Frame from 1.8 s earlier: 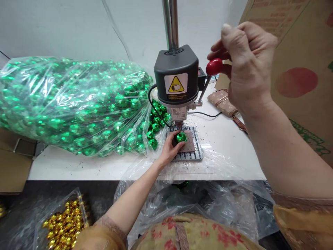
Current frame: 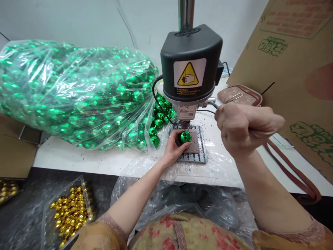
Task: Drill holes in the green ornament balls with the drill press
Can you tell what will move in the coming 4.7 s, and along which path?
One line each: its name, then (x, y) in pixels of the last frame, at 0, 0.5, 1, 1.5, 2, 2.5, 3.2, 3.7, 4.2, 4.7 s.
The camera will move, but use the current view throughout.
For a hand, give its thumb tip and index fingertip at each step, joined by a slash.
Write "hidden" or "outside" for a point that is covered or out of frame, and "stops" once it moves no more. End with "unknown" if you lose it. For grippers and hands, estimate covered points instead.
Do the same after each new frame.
drill press feed lever with red knob: (216, 107) (216, 112) (219, 98) (220, 100) (221, 99) (222, 99) (226, 98) (223, 91) (223, 90) (224, 99)
green ornament ball: (185, 138) (185, 138) (182, 138) (192, 195) hidden hidden hidden hidden hidden hidden
green ornament ball: (155, 141) (155, 141) (155, 141) (155, 141) (156, 140) (175, 136) (170, 139) (179, 137) (185, 137) (186, 138)
left hand: (191, 141)/(184, 132) (191, 141)/(184, 132) (190, 141)/(180, 133) (192, 206)/(201, 199) (158, 142)/(159, 136) (172, 128)/(172, 128) (167, 132)/(172, 133) (182, 139)/(177, 129) (189, 142)/(183, 131) (191, 143)/(184, 132)
right hand: (224, 108)/(230, 137) (211, 126)/(232, 145) (233, 54)/(232, 101) (235, 53)/(232, 100) (239, 51)/(231, 99) (237, 52)/(232, 100) (245, 45)/(232, 101) (233, 15)/(233, 69) (235, 14)/(233, 67) (238, 38)/(231, 96)

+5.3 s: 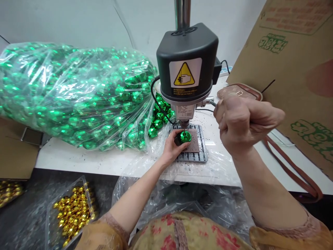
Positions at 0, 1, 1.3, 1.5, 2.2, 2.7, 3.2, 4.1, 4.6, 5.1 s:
drill press feed lever with red knob: (214, 105) (217, 99) (218, 98) (217, 99) (218, 99) (220, 98) (222, 98) (225, 97) stops
green ornament ball: (185, 138) (185, 137) (194, 182) (191, 195) hidden hidden hidden hidden hidden hidden
green ornament ball: (152, 133) (152, 133) (152, 133) (152, 133) (153, 132) (160, 133) (161, 127) (169, 139) (174, 132) (183, 133)
left hand: (190, 142)/(184, 131) (190, 141)/(182, 131) (196, 185)/(193, 167) (191, 209)/(199, 198) (160, 131)/(161, 128) (164, 133)/(163, 131) (157, 122)/(160, 124) (167, 130)/(164, 128) (170, 125)/(170, 122) (183, 136)/(178, 126)
right hand: (227, 96)/(226, 130) (230, 70)/(227, 112) (232, 48)/(230, 93) (233, 46)/(230, 92) (233, 50)/(228, 97) (233, 49)/(229, 98) (233, 48)/(227, 98) (244, 44)/(230, 99) (241, 49)/(232, 102) (241, 50)/(230, 101)

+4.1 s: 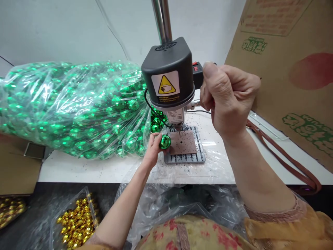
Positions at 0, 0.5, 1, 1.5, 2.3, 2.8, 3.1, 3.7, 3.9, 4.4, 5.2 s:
drill press feed lever with red knob: (202, 102) (202, 103) (203, 102) (203, 102) (201, 105) (200, 107) (200, 108) (201, 110) (201, 110) (201, 103) (199, 103)
green ornament ball: (165, 142) (169, 135) (179, 136) (182, 138) (181, 139) (179, 139) (178, 139) (178, 139) (177, 139) (185, 177) hidden
left hand: (164, 134)/(161, 133) (166, 129)/(167, 126) (180, 138)/(174, 130) (185, 144)/(178, 133) (187, 144)/(179, 134) (187, 144)/(180, 134) (187, 145)/(179, 134) (186, 145)/(179, 134) (186, 144)/(180, 134) (193, 185)/(189, 169) (159, 129)/(160, 125)
right hand: (204, 61)/(209, 102) (203, 64)/(210, 105) (203, 65)/(209, 104) (199, 57)/(205, 99) (203, 89)/(211, 123) (204, 104)/(213, 131) (201, 111)/(211, 135) (199, 120)/(217, 140) (198, 120)/(216, 140) (200, 58)/(205, 99) (202, 59)/(207, 100)

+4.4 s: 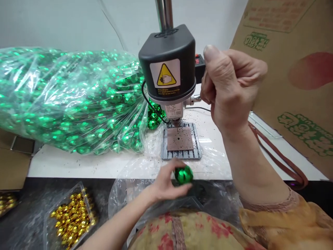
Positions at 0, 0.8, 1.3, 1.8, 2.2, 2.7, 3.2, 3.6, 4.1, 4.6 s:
drill press feed lever with red knob: (202, 97) (201, 97) (205, 97) (205, 97) (205, 97) (202, 100) (201, 103) (202, 105) (202, 108) (204, 99)
green ornament ball: (152, 124) (151, 123) (173, 137) (176, 134) (180, 135) (180, 136) (179, 136) (179, 136) (179, 136) (183, 173)
left hand: (189, 181)/(185, 165) (157, 125)/(158, 121) (174, 138)/(165, 132) (178, 136)/(171, 130) (183, 139)/(177, 130) (183, 139)/(177, 130) (183, 139)/(178, 130) (183, 139)/(177, 130) (183, 139)/(177, 131) (187, 175)/(179, 163)
right hand: (205, 47)/(207, 93) (207, 48)/(209, 95) (206, 49)/(209, 97) (204, 54)/(209, 97) (206, 50)/(210, 96) (208, 91)/(209, 123) (203, 106)/(209, 130) (200, 113)/(212, 134) (198, 118)/(217, 138) (204, 66)/(208, 106)

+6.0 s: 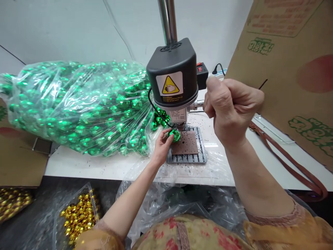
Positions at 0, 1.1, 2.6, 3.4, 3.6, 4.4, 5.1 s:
drill press feed lever with red knob: (205, 103) (207, 102) (204, 113) (204, 103) (203, 104) (205, 102) (206, 102)
green ornament ball: (175, 136) (184, 138) (182, 139) (191, 192) hidden hidden hidden
green ornament ball: (155, 125) (155, 125) (155, 125) (155, 125) (155, 125) (165, 131) (175, 138)
left hand: (173, 133)/(172, 129) (188, 143)/(181, 133) (188, 143)/(182, 134) (198, 210)/(199, 194) (166, 137)/(170, 134) unknown
right hand: (206, 79)/(209, 114) (205, 85)/(211, 119) (200, 123)/(217, 142) (206, 66)/(208, 102) (207, 69)/(209, 106) (207, 72)/(209, 109) (205, 73)/(211, 110)

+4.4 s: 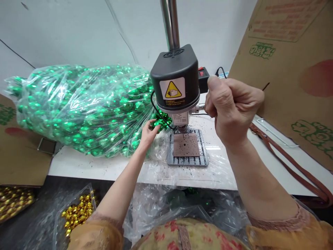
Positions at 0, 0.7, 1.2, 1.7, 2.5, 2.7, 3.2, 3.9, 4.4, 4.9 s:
drill press feed lever with red knob: (207, 106) (208, 106) (209, 106) (208, 106) (205, 109) (206, 111) (206, 114) (207, 108) stops
green ornament ball: (167, 134) (178, 140) (184, 139) (186, 141) (185, 140) (185, 140) (185, 141) (189, 177) hidden hidden
right hand: (209, 78)/(211, 113) (207, 79)/(213, 114) (206, 79)/(213, 113) (208, 84)/(212, 117) (209, 110)/(214, 135) (208, 115)/(214, 138) (204, 124)/(216, 143) (204, 69)/(211, 105) (206, 76)/(210, 110) (209, 75)/(210, 111)

